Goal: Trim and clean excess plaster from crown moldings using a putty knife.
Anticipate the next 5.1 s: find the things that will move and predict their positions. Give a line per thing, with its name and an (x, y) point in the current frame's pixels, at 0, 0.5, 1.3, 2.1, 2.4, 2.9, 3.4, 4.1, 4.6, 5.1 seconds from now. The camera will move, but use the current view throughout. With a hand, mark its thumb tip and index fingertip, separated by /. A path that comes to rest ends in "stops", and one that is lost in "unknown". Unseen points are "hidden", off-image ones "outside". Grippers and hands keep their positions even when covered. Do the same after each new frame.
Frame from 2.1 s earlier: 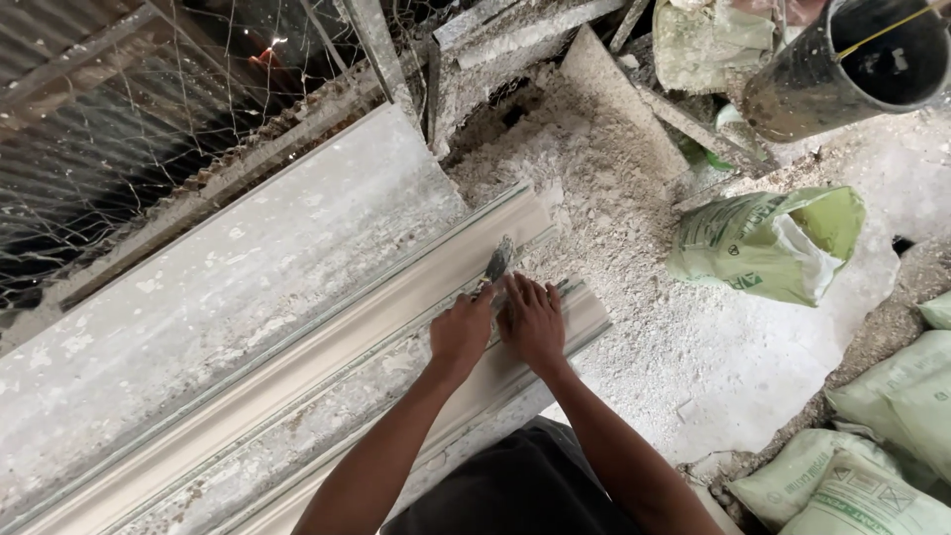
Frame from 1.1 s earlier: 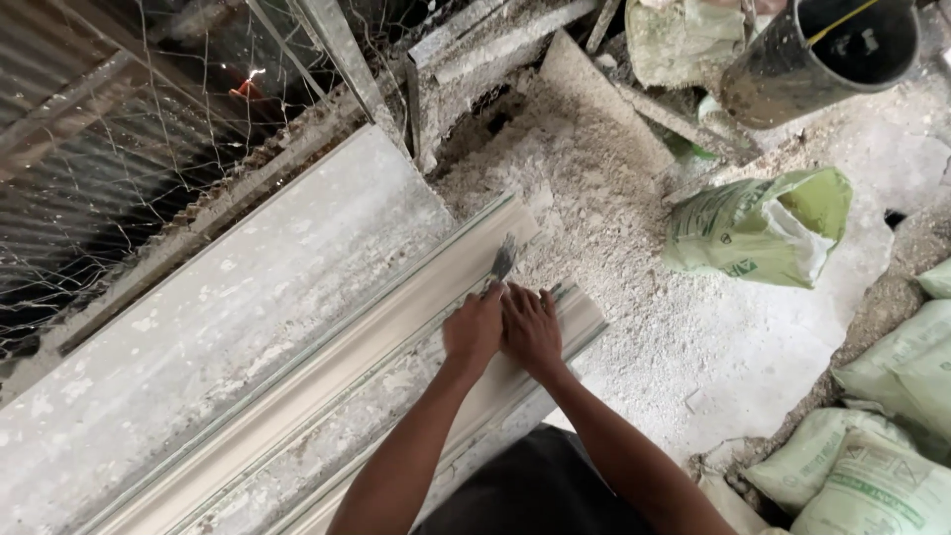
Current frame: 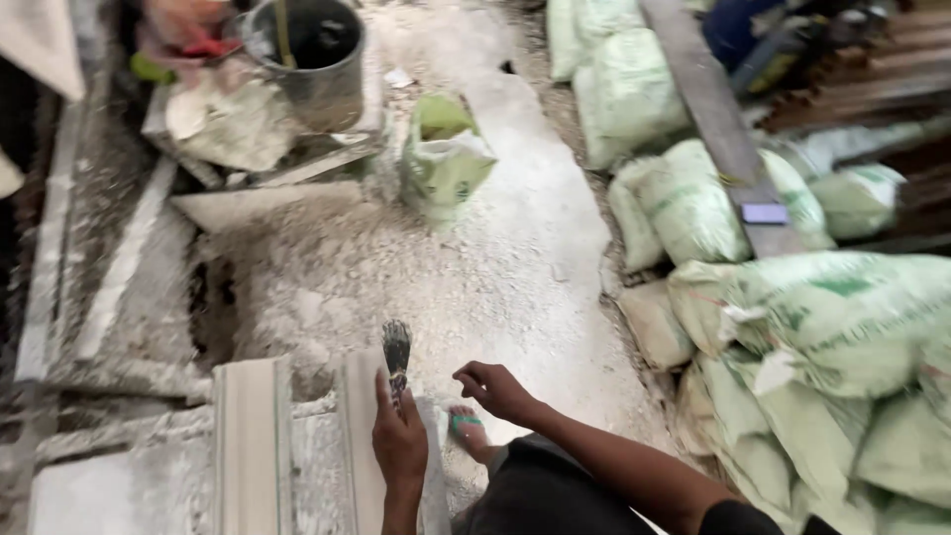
putty knife with plaster-speckled dark handle: (397, 367) (447, 504) outside outside outside outside outside outside outside outside
left hand: (408, 395)/(379, 371) outside/(443, 520) outside outside outside outside outside outside outside outside
right hand: (461, 381)/(457, 382) (455, 516)/(451, 515) outside outside outside outside outside outside outside outside

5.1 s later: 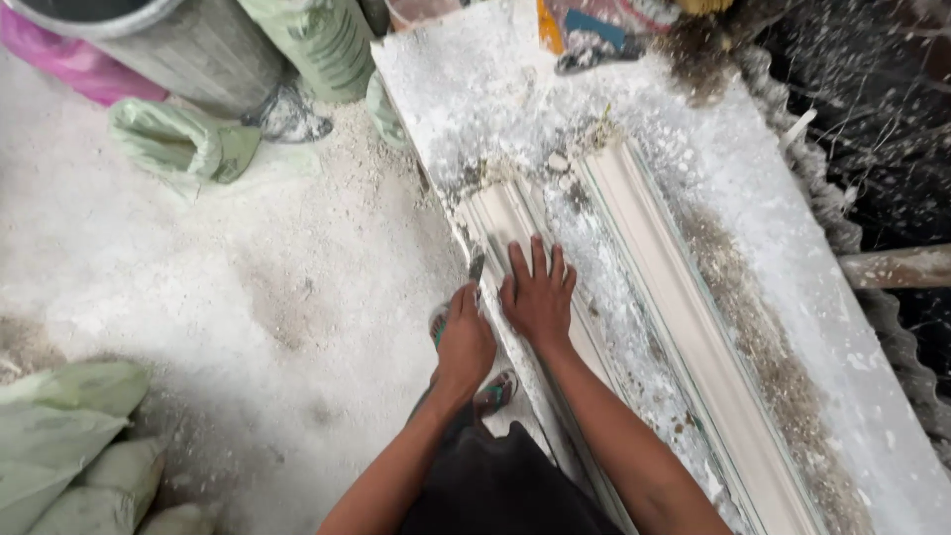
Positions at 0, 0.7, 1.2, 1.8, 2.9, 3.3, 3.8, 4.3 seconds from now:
putty knife with plaster-speckled dark handle: (474, 278) (483, 272) (474, 281) (475, 264) (458, 217) (449, 335) (444, 249) (438, 221)
left hand: (480, 315)/(473, 286) (494, 310)/(484, 276) (483, 326)/(474, 292) (482, 309)/(474, 274) (463, 255)/(457, 224) (451, 371)/(446, 343) (413, 263)/(427, 249) (399, 202)/(416, 215)
right hand: (510, 279)/(513, 243) (507, 281)/(511, 243) (508, 278)/(512, 241) (507, 281)/(511, 243) (504, 278)/(509, 241) (502, 285)/(512, 246) (508, 291)/(514, 255) (484, 402)/(524, 406)

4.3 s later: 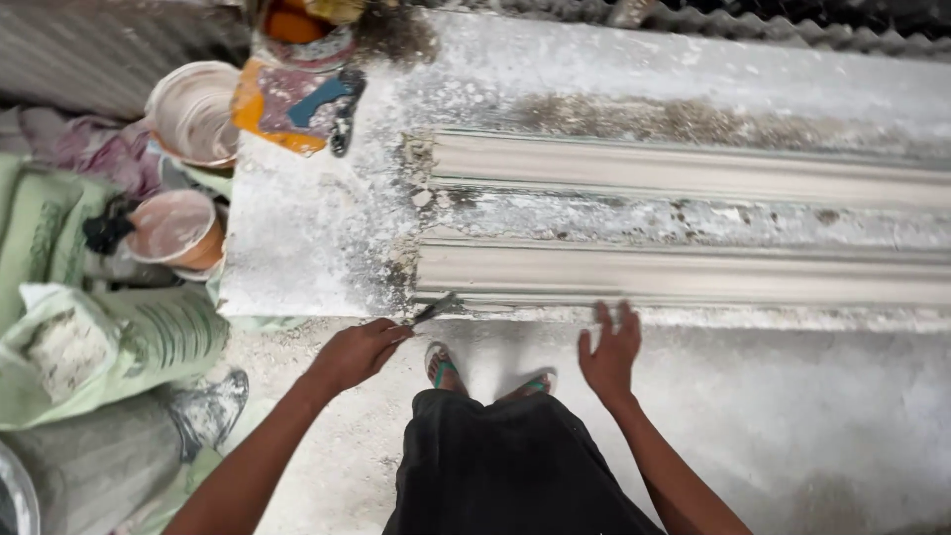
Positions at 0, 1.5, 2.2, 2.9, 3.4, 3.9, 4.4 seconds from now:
putty knife with plaster-speckled dark handle: (422, 315) (430, 310) (427, 308) (445, 308) (488, 311) (470, 313) (459, 309)
left hand: (392, 345)/(408, 334) (396, 336)/(412, 328) (387, 335)/(407, 327) (404, 334)/(422, 327) (455, 333)/(471, 326) (435, 333)/(458, 329) (419, 328)/(443, 327)
right hand: (583, 334)/(600, 302) (610, 309)/(662, 310) stops

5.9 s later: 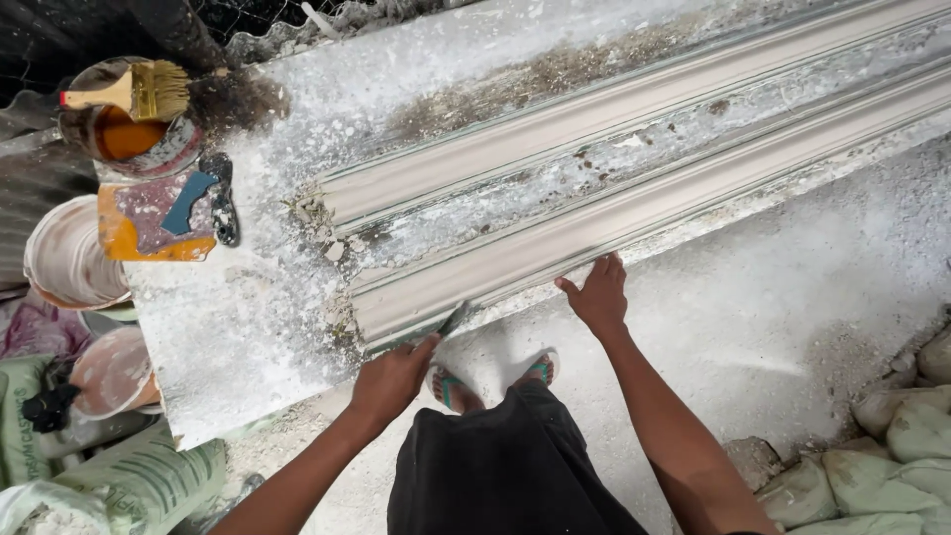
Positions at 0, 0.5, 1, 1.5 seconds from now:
putty knife with plaster-speckled dark handle: (447, 325) (482, 317) (473, 316) (498, 304)
left hand: (425, 360)/(434, 342) (466, 348)/(472, 329) (451, 353)/(460, 331) (482, 333)/(489, 315)

